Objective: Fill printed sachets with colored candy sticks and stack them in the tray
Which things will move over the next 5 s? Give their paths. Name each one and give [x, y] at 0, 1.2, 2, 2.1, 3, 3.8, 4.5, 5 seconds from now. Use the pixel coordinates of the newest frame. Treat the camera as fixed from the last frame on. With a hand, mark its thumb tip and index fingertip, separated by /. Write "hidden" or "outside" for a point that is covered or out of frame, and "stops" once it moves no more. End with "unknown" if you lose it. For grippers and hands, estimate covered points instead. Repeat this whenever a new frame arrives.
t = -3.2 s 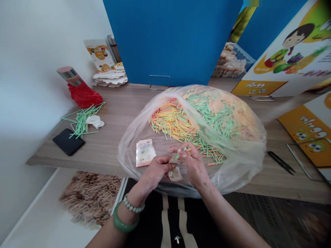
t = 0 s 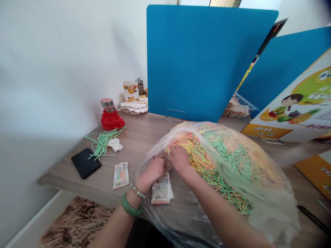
printed sachet: [165, 168] [171, 185] [192, 203] [190, 204] [199, 221] [201, 236] [197, 211] [125, 180]
bunch of colored candy sticks: hidden hidden [206, 198] [209, 205] [227, 212] [208, 220] hidden hidden
left hand: [164, 167]/[168, 168] [175, 184]/[173, 178] [201, 207]/[195, 192] [197, 207]/[190, 193] [201, 215]/[196, 220] [206, 230]/[197, 230] [204, 210]/[204, 203] [127, 171]/[129, 176]

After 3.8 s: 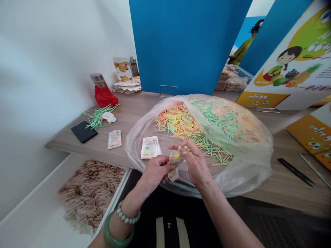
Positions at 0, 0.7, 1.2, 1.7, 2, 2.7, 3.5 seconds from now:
printed sachet: [174, 169] [172, 153] [115, 140] [113, 142] [119, 141] [114, 139] [114, 139]
printed sachet: hidden hidden [151, 148] [151, 148] [151, 148] [155, 151] [189, 175]
left hand: [178, 165]/[173, 169] [177, 150]/[179, 149] [116, 133]/[119, 138] [116, 133]/[117, 139] [114, 133]/[115, 132] [141, 146]/[141, 141] [180, 175]/[181, 180]
right hand: [178, 147]/[179, 152] [179, 152]/[180, 157] [152, 158]/[147, 156] [152, 149]/[157, 144] [152, 147]/[156, 149] [160, 148]/[160, 152] [187, 144]/[187, 146]

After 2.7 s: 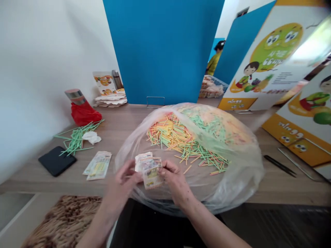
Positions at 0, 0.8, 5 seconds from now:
printed sachet: [153, 174] [193, 192] [190, 194]
left hand: [136, 170]/[134, 163] [184, 195]/[186, 202] [185, 197]/[187, 200]
right hand: [159, 170]/[159, 173] [184, 157]/[184, 159] [195, 134]/[193, 134]

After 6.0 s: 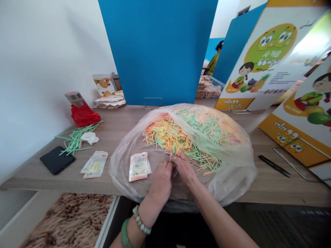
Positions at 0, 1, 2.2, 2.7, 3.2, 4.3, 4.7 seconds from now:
printed sachet: [174, 174] [166, 163] [175, 199] [163, 201] [166, 200] [173, 166] [165, 161]
left hand: [170, 169]/[176, 163] [168, 163]/[166, 151] [167, 203]/[173, 206] [157, 202]/[161, 206] [157, 201]/[159, 205] [163, 167]/[171, 165] [162, 161]/[165, 162]
right hand: [171, 155]/[169, 152] [155, 166]/[154, 166] [169, 156]/[169, 156] [168, 172]/[165, 171] [172, 157]/[176, 159] [159, 162]/[157, 162] unknown

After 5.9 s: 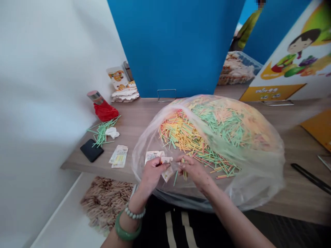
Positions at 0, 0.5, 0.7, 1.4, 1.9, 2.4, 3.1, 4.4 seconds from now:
printed sachet: hidden [147, 173] [146, 175] [149, 173] [144, 160] [114, 162] [101, 158] [101, 158]
printed sachet: hidden hidden hidden hidden hidden [150, 164] [156, 161] [157, 167]
bunch of colored candy sticks: [184, 169] [171, 152] [165, 155] [169, 158] hidden hidden hidden hidden
right hand: [179, 164]/[177, 163] [169, 146]/[172, 145] [165, 148]/[165, 151] [166, 156]/[167, 160] [169, 161]/[171, 166] [156, 171]/[155, 173] [165, 160]/[163, 162] [160, 166]/[165, 173]

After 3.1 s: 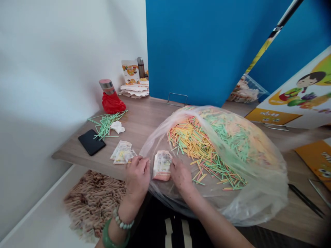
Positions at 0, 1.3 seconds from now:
printed sachet: [163, 164] [167, 170]
left hand: [147, 160]/[148, 159] [126, 154]/[125, 150]
right hand: [173, 164]/[170, 166] [172, 169]/[175, 178]

